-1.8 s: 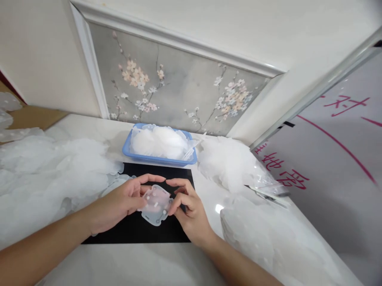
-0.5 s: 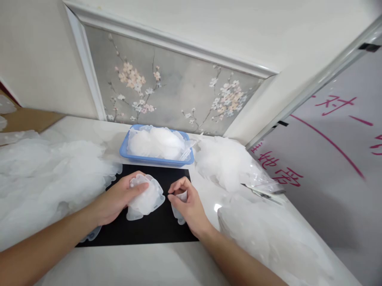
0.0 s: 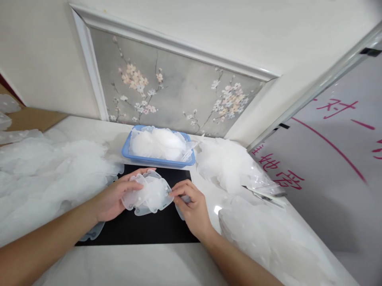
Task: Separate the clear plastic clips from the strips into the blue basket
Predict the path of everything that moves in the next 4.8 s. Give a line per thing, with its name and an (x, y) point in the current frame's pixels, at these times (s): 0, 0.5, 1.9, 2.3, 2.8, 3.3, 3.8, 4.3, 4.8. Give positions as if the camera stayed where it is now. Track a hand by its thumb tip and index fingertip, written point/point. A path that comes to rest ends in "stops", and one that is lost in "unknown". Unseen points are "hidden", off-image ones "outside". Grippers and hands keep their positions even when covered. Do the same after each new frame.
translucent plastic clip pieces: (182, 207) (190, 209) hidden (169, 202) (163, 217) (155, 215) (157, 213) (171, 214) (190, 218)
stack of translucent plastic clips: (149, 194) (141, 188) (147, 195) (137, 201) (137, 206) stops
left hand: (146, 184)/(153, 170) (142, 185)/(147, 168) (150, 190)/(158, 177) (139, 194)/(152, 178) (162, 207)/(164, 188) (156, 193)/(154, 199) (149, 176)/(151, 195) unknown
right hand: (175, 195)/(170, 198) (180, 182)/(184, 188) (179, 193)/(170, 179) (176, 201)/(170, 213) (178, 220)/(185, 245) (169, 218)/(178, 243) (171, 216)/(172, 233) (189, 203)/(187, 219) (181, 185)/(182, 184)

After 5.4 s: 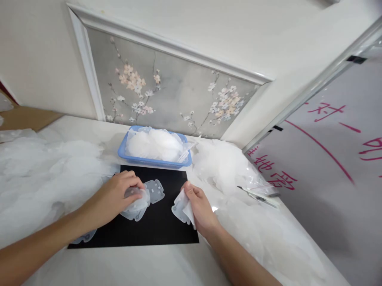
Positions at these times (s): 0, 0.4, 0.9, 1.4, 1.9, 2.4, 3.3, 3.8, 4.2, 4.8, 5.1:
translucent plastic clip pieces: (184, 208) (180, 221) (177, 230) (193, 218) (194, 217) (195, 217) (180, 212) (189, 234) (193, 227) (181, 224) (176, 220)
stack of translucent plastic clips: (135, 203) (135, 210) (135, 210) (138, 204) (138, 203) (144, 196) (140, 196) (137, 197) (137, 197) (145, 199) (148, 200)
left hand: (141, 192)/(143, 193) (146, 181)/(150, 181) (144, 188)/(151, 183) (135, 205)/(147, 196) (135, 202)/(144, 198) (147, 183)/(143, 186) (140, 204)/(153, 183) (137, 194)/(146, 184) (137, 197)/(143, 187) (145, 177)/(152, 186) (144, 176)/(157, 188)
right hand: (183, 181)/(184, 197) (170, 201)/(177, 204) (166, 201)/(163, 204) (178, 186)/(171, 183) (180, 184)/(172, 182) (180, 184)/(173, 184) (163, 214)/(163, 190) (172, 192)/(175, 196) (177, 189)/(172, 187) (168, 205)/(172, 199) (162, 212)/(156, 207)

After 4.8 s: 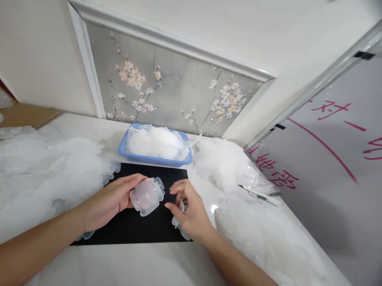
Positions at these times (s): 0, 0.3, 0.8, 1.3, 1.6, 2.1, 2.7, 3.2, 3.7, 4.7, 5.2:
translucent plastic clip pieces: (181, 222) (176, 218) (187, 221) (187, 214) (177, 211) (186, 221) (190, 220) (190, 218) (190, 221) (184, 229) (184, 224)
stack of translucent plastic clips: (145, 197) (148, 198) (165, 192) hidden hidden hidden hidden hidden hidden hidden hidden
clear plastic clip: (159, 187) (159, 187) (159, 187) (153, 190) (155, 191) (165, 194) (166, 191) (168, 189) (166, 191) (155, 194) (162, 188)
clear plastic clip: (87, 234) (87, 234) (87, 234) (87, 234) (87, 234) (87, 234) (127, 206) (136, 199) (129, 213) (127, 203) (129, 201)
left hand: (145, 175)/(152, 184) (144, 174)/(157, 186) (145, 185)/(148, 173) (149, 190)/(154, 186) (150, 196)/(158, 181) (122, 207)/(139, 197) (127, 195)/(121, 201) (139, 188)/(141, 186) (145, 199)/(147, 199) (150, 183)/(146, 193) (148, 181)/(147, 187)
right hand: (168, 203)/(172, 197) (162, 210)/(157, 205) (174, 186)/(171, 184) (179, 183)/(190, 199) (173, 199)/(171, 191) (173, 188)/(175, 190) (175, 191)/(171, 184) (176, 187)/(176, 186) (173, 191)/(175, 196) (165, 203)/(164, 202) (170, 192)/(168, 197)

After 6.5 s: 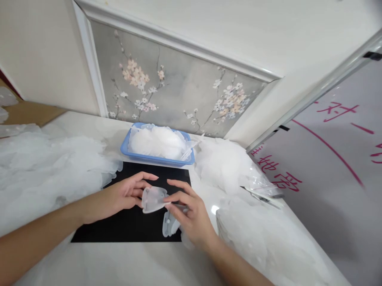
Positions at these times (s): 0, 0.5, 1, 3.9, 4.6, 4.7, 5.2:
translucent plastic clip pieces: (173, 224) (191, 231) (192, 232) (187, 230) (168, 240) (167, 238) (168, 245)
clear plastic clip: hidden hidden hidden hidden (145, 200) (147, 201) (155, 203)
right hand: (167, 204)/(165, 201) (172, 197)/(165, 188) (172, 198)/(166, 189) (174, 194)/(172, 196) (155, 225)/(156, 191) (154, 224)/(156, 189) (158, 212)/(149, 213)

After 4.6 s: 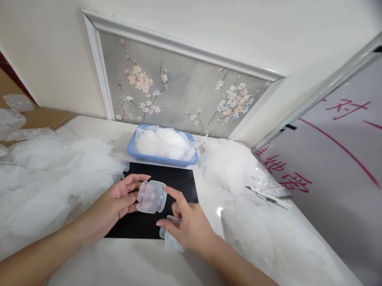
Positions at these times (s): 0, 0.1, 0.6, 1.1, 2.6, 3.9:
translucent plastic clip pieces: (173, 236) (173, 235) (173, 240) (181, 241) (183, 238) (164, 139)
clear plastic clip: (152, 197) (153, 198) (161, 200) (155, 205) (157, 208) hidden
left hand: (145, 192)/(150, 179) (145, 195)/(151, 180) (153, 209)/(157, 186) (159, 205)/(153, 207) (156, 202)/(144, 212) (150, 158)/(151, 142)
right hand: (161, 221)/(161, 189) (160, 220)/(161, 188) (164, 209)/(155, 210) (165, 200)/(166, 215) (168, 198)/(169, 214) (159, 115)/(162, 116)

